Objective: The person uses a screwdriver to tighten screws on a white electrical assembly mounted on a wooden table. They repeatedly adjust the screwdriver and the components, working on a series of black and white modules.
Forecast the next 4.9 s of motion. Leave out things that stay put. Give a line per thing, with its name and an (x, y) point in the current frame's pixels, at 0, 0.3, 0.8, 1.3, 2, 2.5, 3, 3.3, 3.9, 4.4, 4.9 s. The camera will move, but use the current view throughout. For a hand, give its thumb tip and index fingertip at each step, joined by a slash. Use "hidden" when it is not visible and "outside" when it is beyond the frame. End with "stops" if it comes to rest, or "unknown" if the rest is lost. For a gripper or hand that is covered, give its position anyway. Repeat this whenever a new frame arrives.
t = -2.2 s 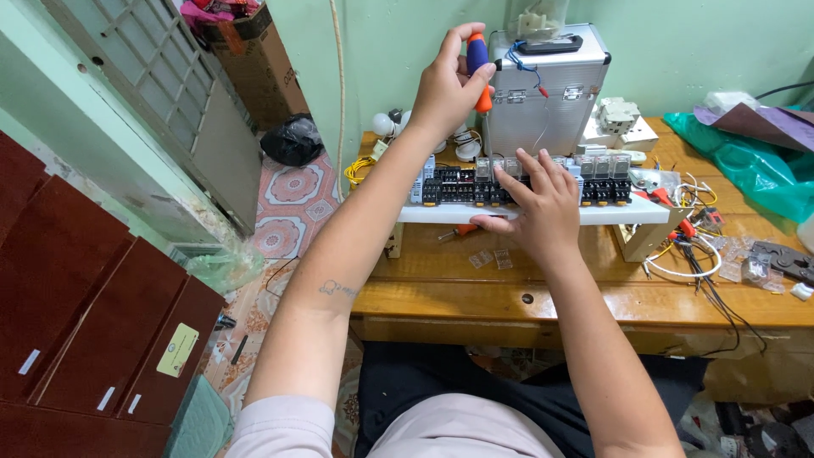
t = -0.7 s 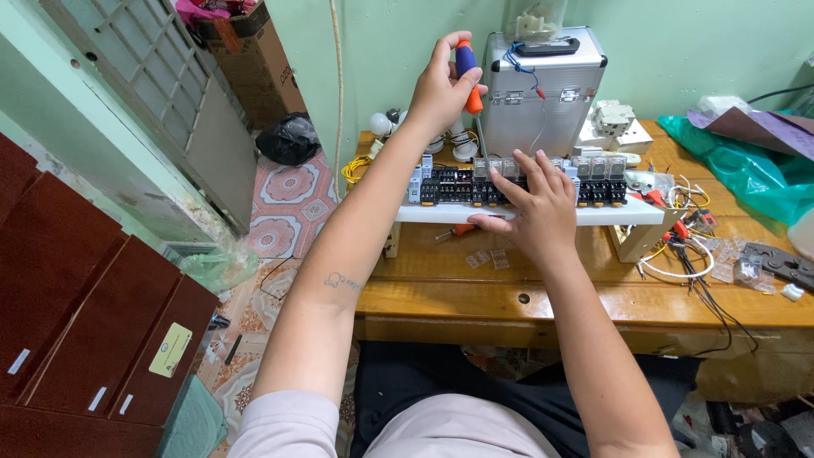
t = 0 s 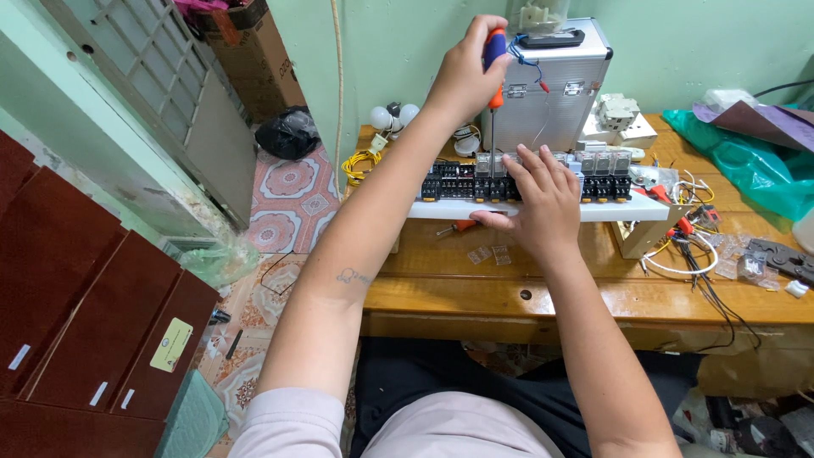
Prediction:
blue and orange screwdriver: (495, 100) (498, 104) (495, 102) (500, 106) (513, 104) (511, 105) (501, 104) (510, 104) (514, 104) (511, 104) (522, 96)
left hand: (506, 57)/(505, 28) (512, 57)/(505, 35) (509, 44)/(511, 43) (529, 55)/(518, 40) (470, 274)/(477, 272) (457, 287)/(455, 279) (456, 288)/(455, 283) stops
right hand: (472, 214)/(506, 161) (472, 214)/(506, 161) (472, 214)/(502, 163) (496, 137)/(508, 111) (495, 117)/(500, 126) (497, 136)/(499, 123) (491, 144)/(494, 128) (500, 141)/(498, 123) (496, 140)/(503, 126) (500, 141)/(499, 103) (515, 131)/(532, 80)

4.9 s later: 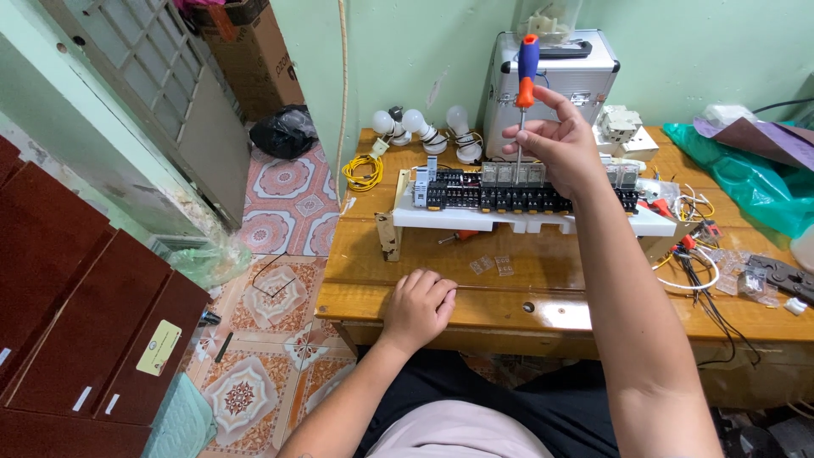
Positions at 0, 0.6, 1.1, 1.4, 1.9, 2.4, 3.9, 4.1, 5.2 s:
blue and orange screwdriver: (524, 103) (526, 109) (513, 114) (513, 116) (515, 117) (510, 112) (508, 114) (506, 112) (514, 111)
left hand: (452, 293)/(451, 291) (452, 292)/(451, 290) (476, 230)/(482, 226) (517, 57)/(524, 8) (550, 68)/(525, 40) (540, 43)/(523, 49) (533, 46)/(526, 48) (522, 59)/(523, 41) (450, 282)/(455, 272)
right hand: (516, 138)/(534, 88) (507, 147)/(523, 100) (499, 155)/(510, 109) (501, 152)/(505, 114) (502, 120)/(515, 132) (508, 122)/(492, 137) (493, 152)/(509, 156) (499, 146)/(505, 154) (509, 154)/(497, 133)

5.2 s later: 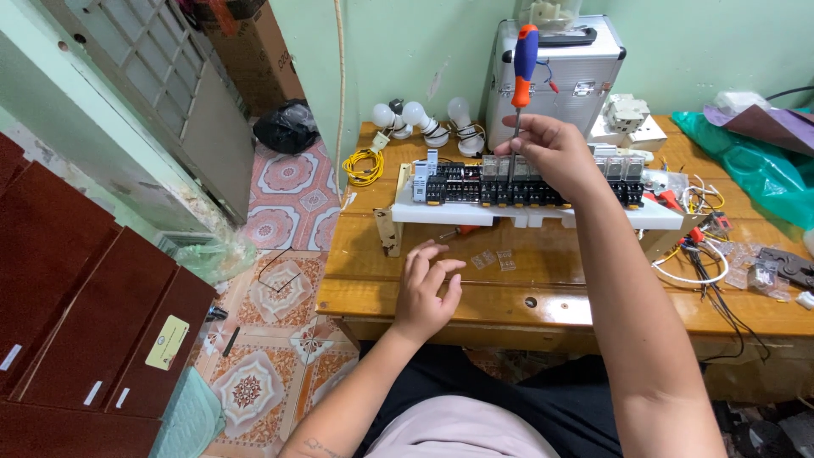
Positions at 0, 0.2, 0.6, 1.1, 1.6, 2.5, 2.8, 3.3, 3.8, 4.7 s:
blue and orange screwdriver: (520, 100) (535, 95) (536, 112) (534, 110) (508, 116) stops
left hand: (455, 276)/(460, 266) (452, 273)/(458, 266) (456, 276)/(461, 269) (457, 277)/(463, 271) (457, 278)/(464, 274) (519, 70)/(524, 32) (546, 75)/(518, 46) (517, 62)/(534, 13) (522, 55)/(521, 28) (521, 63)/(528, 34)
right hand: (515, 145)/(503, 123) (519, 140)/(515, 116) (514, 154)/(518, 134) (509, 151)/(518, 129) (494, 157)/(497, 137) (497, 154)/(493, 147) (488, 157)/(500, 150) (500, 153)/(497, 145) (482, 165)/(499, 154) (488, 161)/(497, 155)

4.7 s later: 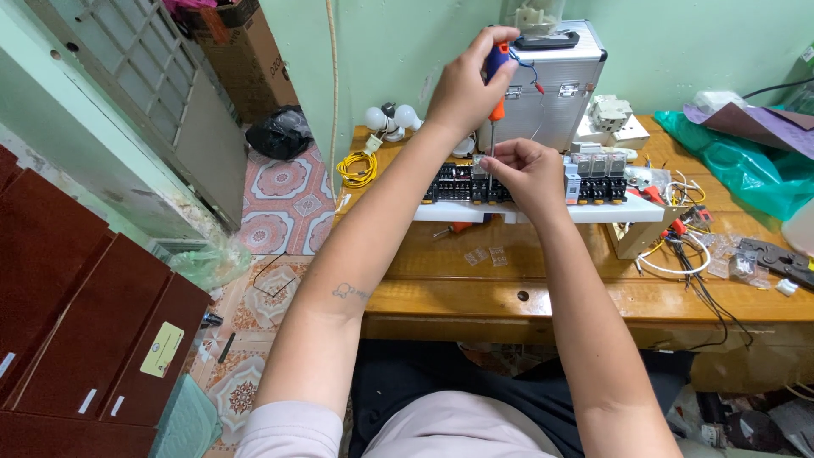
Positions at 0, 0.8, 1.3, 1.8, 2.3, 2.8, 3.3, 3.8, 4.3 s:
left hand: (510, 65)/(516, 37) (530, 69)/(513, 33) (504, 74)/(512, 20) (500, 86)/(508, 23) (516, 71)/(499, 3) (511, 87)/(499, 25) (514, 78)/(498, 50) (530, 68)/(499, 45) (523, 67)/(527, 26)
right hand: (482, 160)/(490, 154) (483, 163)/(482, 142) (480, 161)/(485, 136) (489, 161)/(484, 135) (490, 159)/(490, 147) (494, 172)/(496, 171) (485, 156)/(494, 161) (491, 154)/(491, 160) (492, 156)/(484, 148)

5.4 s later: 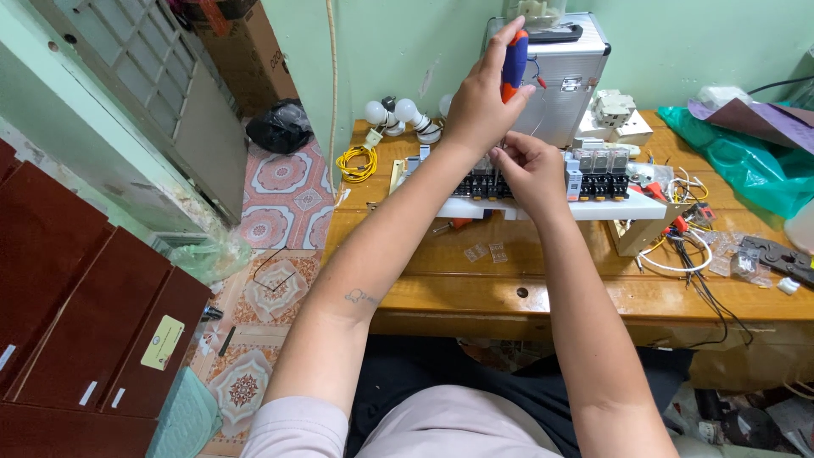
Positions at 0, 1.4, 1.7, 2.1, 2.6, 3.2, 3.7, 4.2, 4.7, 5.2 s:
left hand: (531, 89)/(520, 22) (512, 72)/(492, 16) (509, 69)/(490, 12) (512, 80)/(512, 3) (509, 48)/(519, 27) (524, 43)/(534, 28) (509, 47)/(503, 42) (518, 52)/(515, 37) (511, 44)/(521, 35) (524, 48)/(522, 15)
right hand: (495, 152)/(488, 142) (722, 344)/(706, 304) (516, 238)/(540, 215) (480, 244)/(503, 212) (481, 245)/(502, 213) (483, 245)/(504, 213) (483, 245)/(503, 214) (483, 243)/(502, 213) (524, 176)/(537, 158) (500, 119)/(504, 132)

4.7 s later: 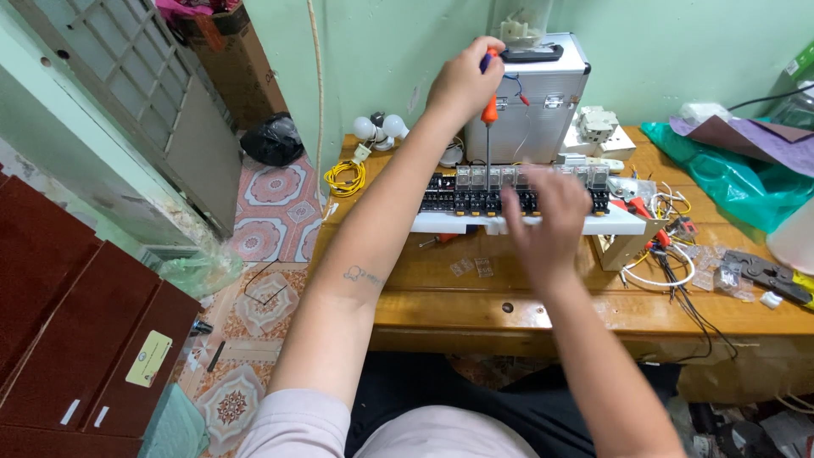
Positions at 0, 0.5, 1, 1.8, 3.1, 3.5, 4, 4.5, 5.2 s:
blue and orange screwdriver: (488, 117) (495, 114) (485, 113) (490, 114) (494, 115) (497, 116) (504, 117) stops
left hand: (492, 62)/(503, 53) (503, 65)/(502, 34) (506, 103)/(487, 66) (497, 100)/(492, 66) (495, 95)/(486, 60) (498, 101)/(497, 66) (505, 107)/(521, 85) (520, 113)/(496, 79) (509, 101)/(507, 61)
right hand: (506, 188)/(518, 171) (483, 133)/(487, 145) (474, 148)/(489, 147) (479, 150)/(482, 145) (487, 149)/(493, 147) (486, 154)/(498, 151) (490, 159)/(507, 166) (493, 155)/(497, 167) (488, 156)/(502, 162)

